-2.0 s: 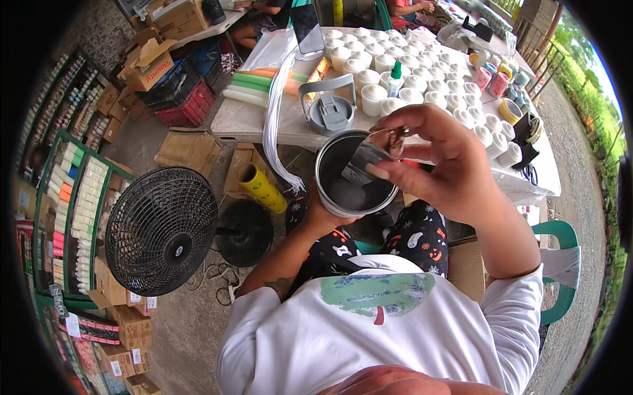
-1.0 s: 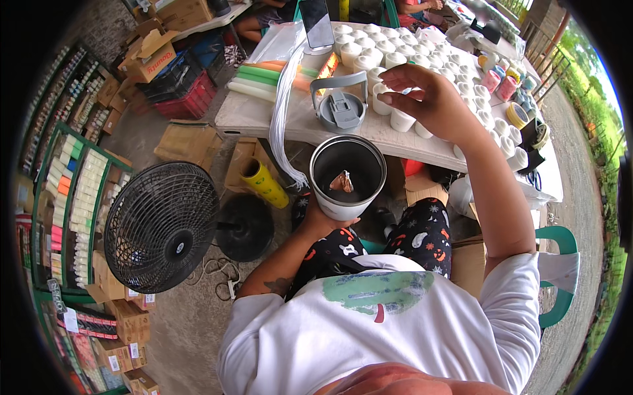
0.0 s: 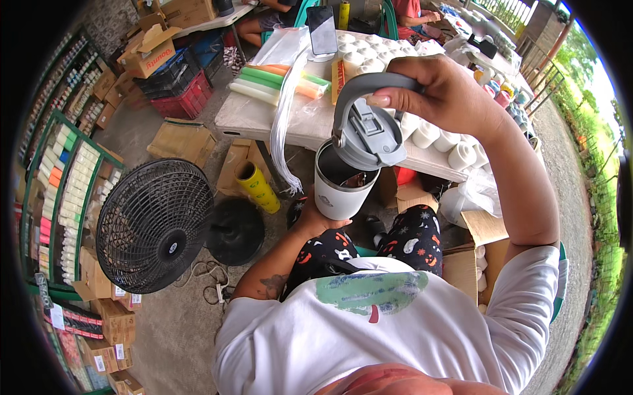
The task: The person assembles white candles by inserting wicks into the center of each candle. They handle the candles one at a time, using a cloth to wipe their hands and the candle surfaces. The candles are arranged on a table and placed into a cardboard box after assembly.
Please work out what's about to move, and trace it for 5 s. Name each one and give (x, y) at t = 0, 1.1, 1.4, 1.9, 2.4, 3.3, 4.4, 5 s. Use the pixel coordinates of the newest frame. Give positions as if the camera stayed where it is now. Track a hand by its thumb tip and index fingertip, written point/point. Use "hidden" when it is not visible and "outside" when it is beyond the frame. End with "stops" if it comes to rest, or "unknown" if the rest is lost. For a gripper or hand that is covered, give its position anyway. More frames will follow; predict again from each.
white insulated tumbler: (343, 188) (361, 193) (359, 192) (353, 191) (347, 188) (346, 198) (344, 188) (349, 199)
gray tumbler lid with handle: (369, 136) (384, 152) (381, 157) (382, 163) (374, 164) (376, 173) (342, 151) (352, 178)
left hand: (347, 225)/(331, 185) (362, 231)/(351, 193) (358, 230)/(346, 190) (351, 224)/(335, 180) (347, 216)/(328, 173) (349, 230)/(336, 182) (345, 231)/(340, 184) (347, 236)/(337, 182)
right hand: (377, 109)/(375, 91) (378, 123)/(383, 111) (377, 128)/(381, 116) (383, 137)/(390, 125) (374, 138)/(364, 102) (382, 163)/(340, 129) (344, 131)/(292, 113) (397, 123)/(334, 79)

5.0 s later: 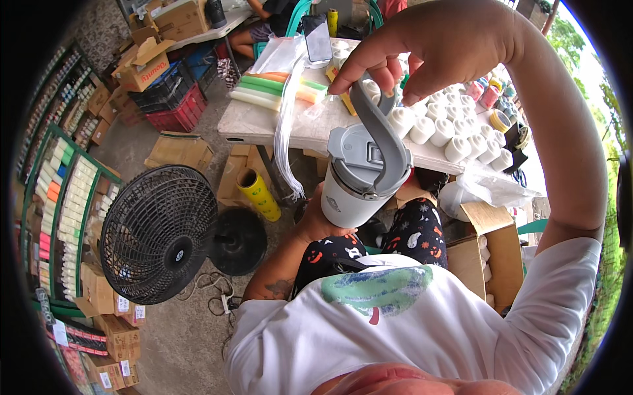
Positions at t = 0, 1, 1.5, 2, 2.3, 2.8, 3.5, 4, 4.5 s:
white insulated tumbler: (353, 197) (346, 168) (371, 182) (357, 207) (338, 210) (298, 191) stops
gray tumbler lid with handle: (368, 158) (362, 113) (398, 140) (360, 199) (336, 202) (295, 182) hidden hidden (291, 176)
left hand: (353, 232)/(340, 181) (361, 203)/(347, 167) (369, 217)/(353, 172) (324, 222)/(304, 202) (302, 227)/(287, 218) (283, 244)/(270, 238) (281, 245)/(268, 239) (283, 235)/(272, 231) (283, 230)/(271, 226)
right hand: (403, 108)/(343, 77) (373, 46)/(385, 40) (384, 84)/(398, 90) (359, 191)/(358, 188) (331, 200)/(330, 199) (309, 188)/(310, 190) (320, 199)/(322, 199) (346, 235)/(344, 229) (339, 123)/(338, 104)

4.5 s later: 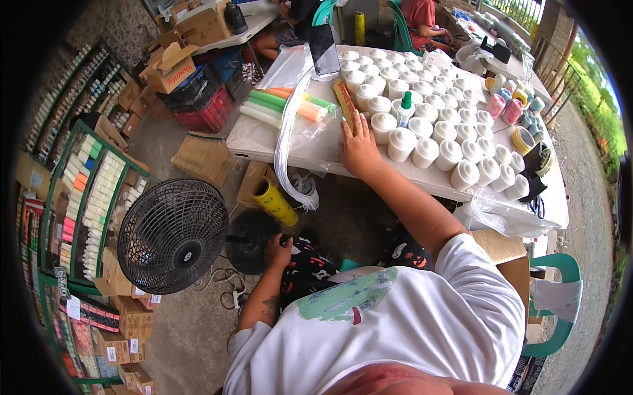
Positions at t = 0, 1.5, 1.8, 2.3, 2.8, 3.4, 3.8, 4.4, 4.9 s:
yellow Toblerone box: (346, 105) (542, 99) (543, 112) (543, 163) (545, 165) stops
left hand: (291, 240)/(281, 234) (283, 242)/(273, 233) (328, 240)/(321, 225) (356, 223)/(352, 209) (343, 227)/(337, 215) (334, 213)/(332, 199) (292, 267)/(293, 275) (295, 273)/(299, 282) (309, 240)/(304, 242)
right hand: (344, 142)/(343, 121) (546, 128)/(551, 118) (546, 130)/(551, 123) (538, 184)/(540, 176) (458, 317)/(476, 306) (472, 307)/(484, 299) (439, 331)/(441, 329) (467, 285)/(470, 281) (442, 231)/(446, 220)

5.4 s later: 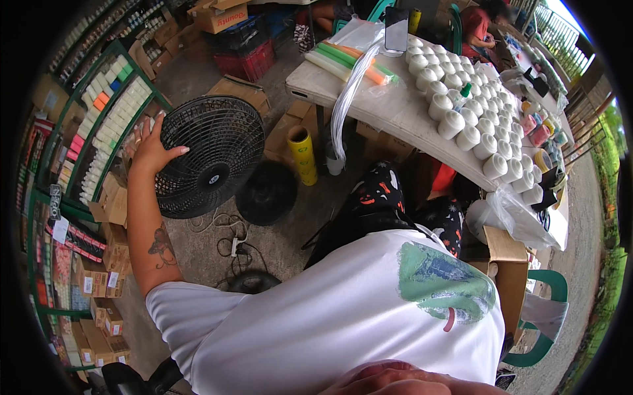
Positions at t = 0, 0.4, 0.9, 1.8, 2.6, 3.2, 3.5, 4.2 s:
black electric fan: (205, 156) (205, 148) (222, 139) (233, 146) (330, 121) stops
white cloth: (544, 315) (544, 315) (544, 315) (544, 315) (540, 312) (568, 294) (549, 277) (538, 253)
left hand: (182, 153)/(160, 113) (190, 131)/(161, 108) (210, 115)/(182, 91) (208, 109)/(182, 94) (301, 71)/(308, 22) (472, 207)/(515, 163) (512, 270)/(566, 230) (569, 302)/(558, 295)
right hand: (454, 245)/(462, 231) (454, 253)/(466, 236) (453, 260)/(466, 241) (449, 278)/(456, 265) (550, 308)/(542, 306) (584, 302)/(582, 291) (549, 319)/(545, 295) (565, 347)/(557, 341)

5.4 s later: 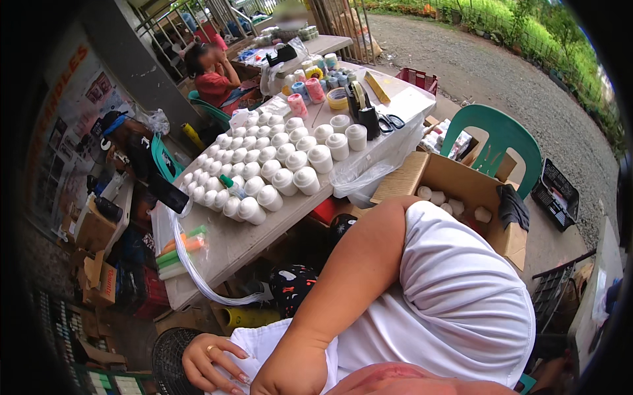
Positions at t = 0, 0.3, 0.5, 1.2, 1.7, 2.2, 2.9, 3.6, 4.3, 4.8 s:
white cloth: (272, 354) (253, 364) (257, 356) (250, 370) (268, 287) (286, 269) (421, 85) (493, 140) stops
dark gray rag: (512, 206) (512, 206) (512, 206) (512, 206) (512, 206) (512, 206) (512, 206) (512, 206) (514, 197) (417, 181)
left hand: (216, 381)/(213, 382) (235, 382)/(233, 380) (245, 378)/(245, 365) (302, 347)/(322, 347) (228, 276)/(232, 266) (220, 258)/(228, 249) (286, 262)/(294, 253) (267, 285)/(270, 276) (287, 296)/(278, 282) (386, 211)/(381, 185)
right hand: outside outside (359, 374)/(343, 390) (492, 341)/(485, 378) (315, 204)/(291, 198) (324, 191)/(301, 190) (453, 38)/(442, 27) (494, 168)/(495, 167) (520, 190)/(523, 193) (433, 141)/(427, 160)

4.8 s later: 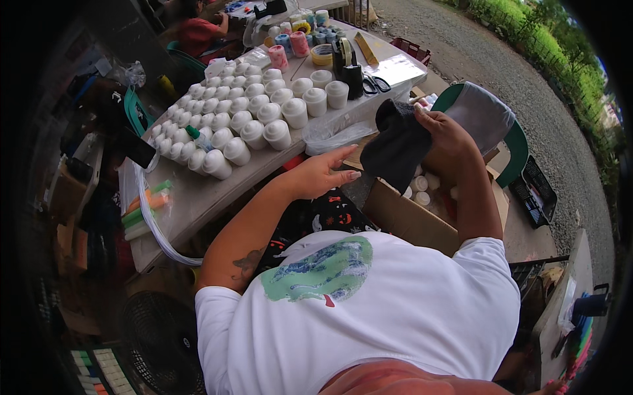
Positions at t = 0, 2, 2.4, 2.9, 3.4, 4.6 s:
dark gray rag: (398, 144) (345, 142) (516, 143) hidden hidden hidden
left hand: (357, 175)/(354, 148) (380, 154)/(377, 145) (295, 210)/(298, 191) (224, 256)/(222, 244) (252, 270)/(260, 273) (162, 233)/(151, 234)
right hand: (416, 109)/(406, 128) (373, 120)/(367, 122) (526, 130)/(517, 138) (472, 190)/(475, 184) (320, 203)/(309, 190) (326, 193)/(318, 183)

